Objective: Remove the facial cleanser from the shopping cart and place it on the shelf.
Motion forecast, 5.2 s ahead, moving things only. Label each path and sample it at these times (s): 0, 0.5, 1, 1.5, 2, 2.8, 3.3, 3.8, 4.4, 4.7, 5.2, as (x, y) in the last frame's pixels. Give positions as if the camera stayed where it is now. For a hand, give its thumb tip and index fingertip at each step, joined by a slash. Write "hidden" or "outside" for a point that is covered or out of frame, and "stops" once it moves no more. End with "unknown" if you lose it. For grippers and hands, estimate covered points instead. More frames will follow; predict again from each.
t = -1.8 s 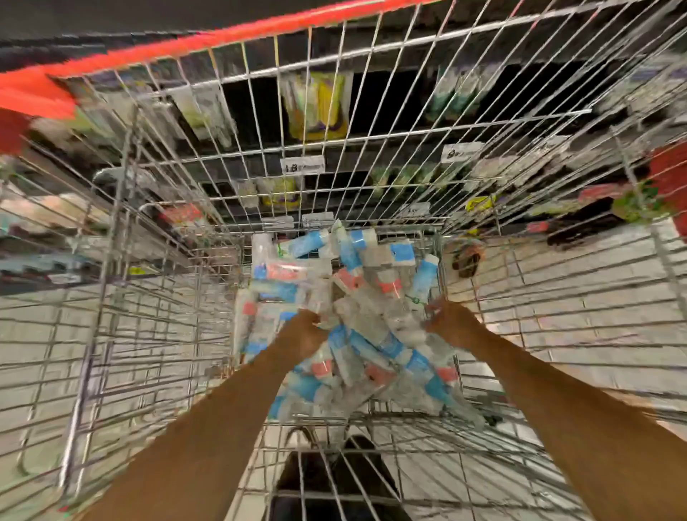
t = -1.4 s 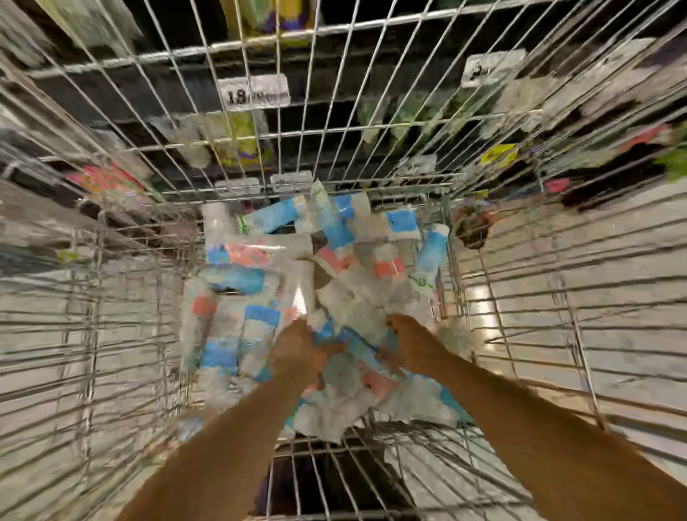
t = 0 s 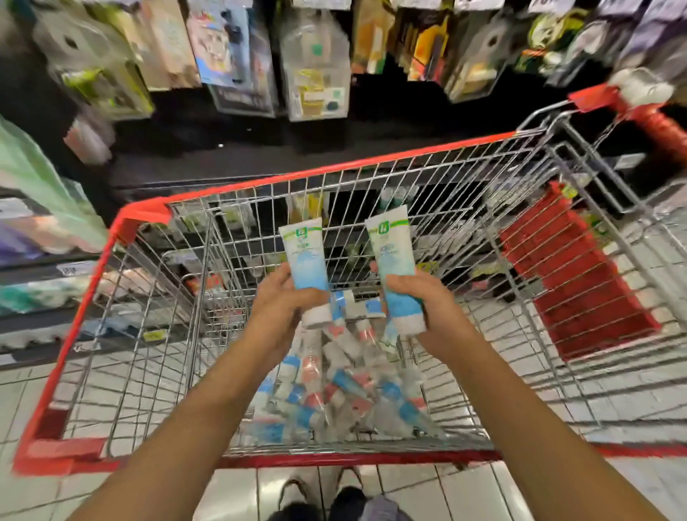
white and blue facial cleanser tube: (395, 271) (202, 327) hidden hidden hidden hidden hidden hidden hidden hidden hidden
white and blue facial cleanser tube: (308, 272) (75, 345) hidden hidden hidden hidden hidden hidden hidden hidden hidden
left hand: (328, 295)/(315, 262) (94, 314)/(94, 286) outside unknown
right hand: (383, 281)/(373, 270) (218, 293)/(200, 297) outside unknown

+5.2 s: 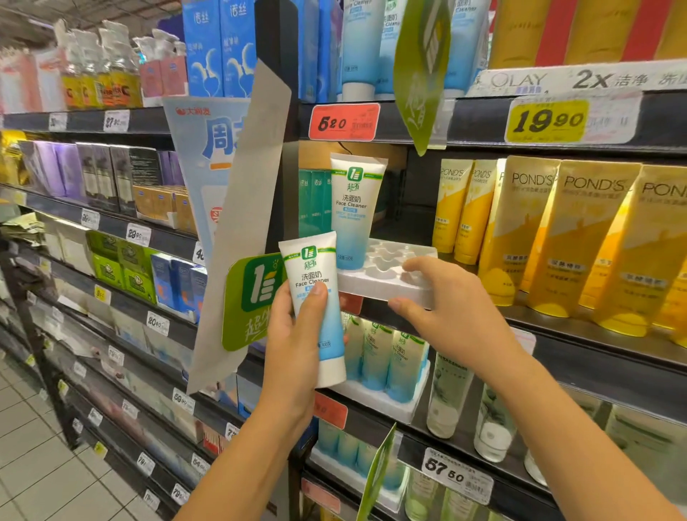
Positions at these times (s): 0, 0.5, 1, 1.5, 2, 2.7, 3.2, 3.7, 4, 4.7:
white and blue facial cleanser tube: (317, 309) (351, 239) (391, 203) (380, 209) (381, 214) (354, 207) (354, 207) (354, 207) (354, 207) hidden
white plastic display tray: (386, 271) (393, 270) (405, 275) (404, 273) (400, 275) (373, 273) (379, 272) (385, 268) (384, 271) hidden
left hand: (323, 289)/(324, 276) (362, 225)/(350, 207) (408, 207)/(364, 173) (393, 213)/(355, 173) (390, 226)/(354, 201) (341, 276)/(324, 262) (344, 276)/(323, 256) (330, 276)/(308, 264) (325, 287)/(325, 273) outside
right hand: (385, 297)/(398, 261) (412, 298)/(412, 268) (398, 306)/(411, 267) (386, 306)/(402, 271) (408, 291)/(401, 264) (388, 279)/(394, 258) (427, 292)/(425, 278) (428, 291)/(420, 284) (442, 307)/(437, 285) unknown

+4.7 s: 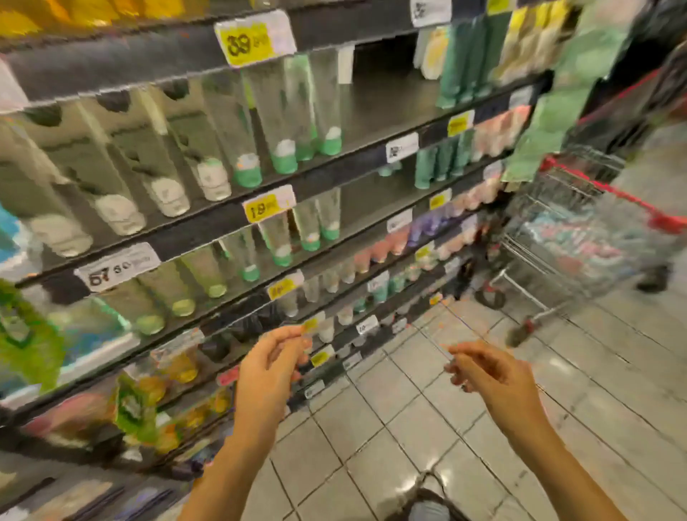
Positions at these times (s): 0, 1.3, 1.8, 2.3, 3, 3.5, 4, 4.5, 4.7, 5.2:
white and blue facial cleanser tube: hidden hidden hidden (620, 229) (614, 233) (627, 178) (682, 131) outside outside outside
white and blue facial cleanser tube: hidden hidden (565, 208) (565, 208) (559, 212) (594, 185) (643, 140) outside outside outside
left hand: (310, 341)/(319, 334) (678, 122)/outside (635, 136)/(646, 132) (571, 196)/(578, 193) (564, 212)/(555, 217) (590, 185)/(593, 190) (663, 135)/(622, 151) (670, 110)/(678, 116) outside outside
right hand: (469, 363)/(459, 359) outside (677, 153)/(676, 157) (623, 222)/(619, 225) (618, 241)/(618, 237) (631, 182)/(630, 184) (668, 128)/(660, 134) outside/(681, 108) outside/(685, 106) outside

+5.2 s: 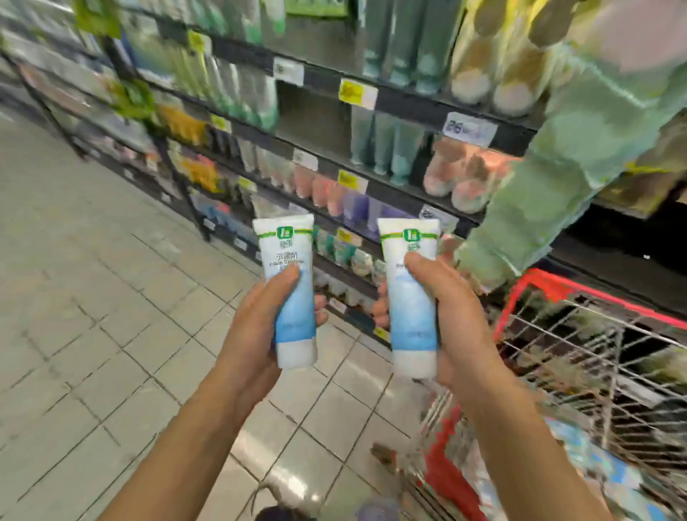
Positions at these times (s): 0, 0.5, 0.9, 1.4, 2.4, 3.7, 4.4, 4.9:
white and blue facial cleanser tube: (412, 297) (171, 140) (121, 17) outside outside outside outside outside
white and blue facial cleanser tube: (291, 290) (105, 172) (79, 60) outside outside outside outside outside
left hand: (287, 270)/(299, 270) (90, 142)/(116, 154) (66, 27)/(83, 39) outside outside outside outside outside
right hand: (390, 253)/(382, 263) (179, 117)/(178, 126) outside/(123, 12) outside outside outside outside outside

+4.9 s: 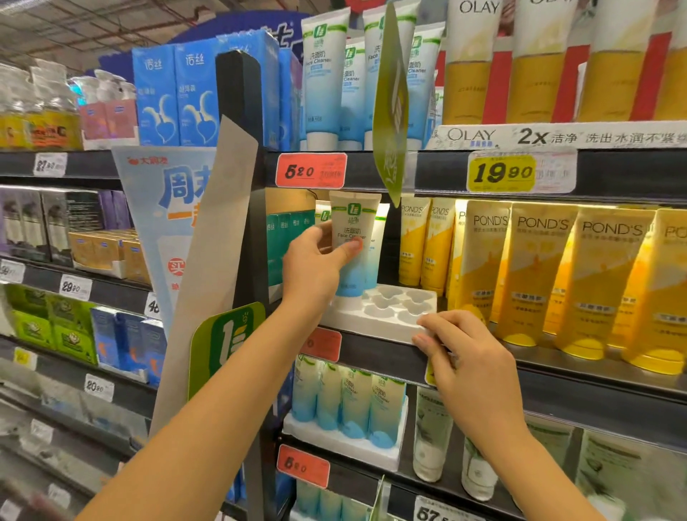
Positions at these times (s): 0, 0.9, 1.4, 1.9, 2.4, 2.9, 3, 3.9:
white and blue facial cleanser tube: (323, 218) (323, 218) (323, 218) (323, 218) (326, 244) (327, 245) (327, 245) (326, 311)
left hand: (356, 239)/(344, 223) (375, 243)/(336, 209) (382, 261)/(343, 233) (373, 264)/(340, 250) (332, 258)/(313, 236) (337, 261)/(311, 244) (337, 263)/(312, 245) outside
right hand: (418, 340)/(418, 323) (418, 340)/(418, 322) (419, 340)/(419, 324) (418, 342)/(420, 322) (417, 343)/(419, 320) (414, 338)/(419, 319) (416, 339)/(419, 319) outside

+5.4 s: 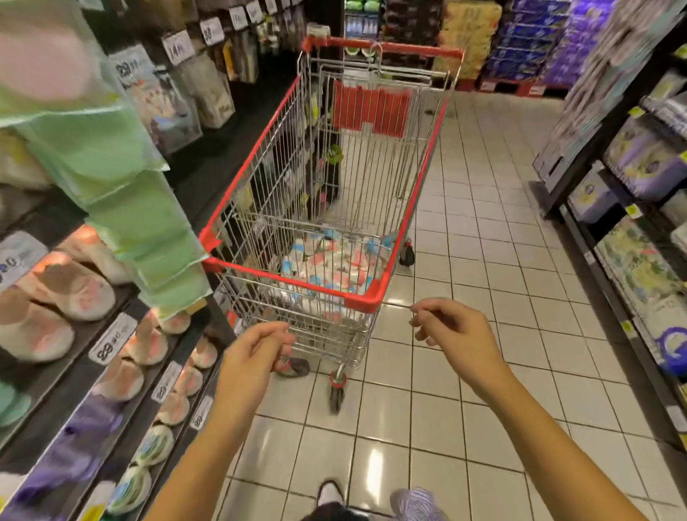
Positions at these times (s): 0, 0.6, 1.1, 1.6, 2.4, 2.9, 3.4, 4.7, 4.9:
white and blue facial cleanser tube: hidden hidden (369, 219) (373, 245) (361, 224) (341, 174) (353, 131) (344, 199) (359, 285)
white and blue facial cleanser tube: hidden (314, 193) (295, 248) (284, 280) (289, 243) (306, 195) (289, 174) (340, 288) (365, 407)
left hand: (280, 337)/(290, 327) (313, 156)/(318, 151) unknown
right hand: (421, 314)/(409, 312) (366, 137)/(362, 139) (349, 204)/(350, 208) (367, 252)/(369, 243) (356, 223)/(356, 219) (344, 176)/(339, 179) (353, 143)/(343, 151) (340, 217)/(345, 231) (353, 309)/(361, 324)

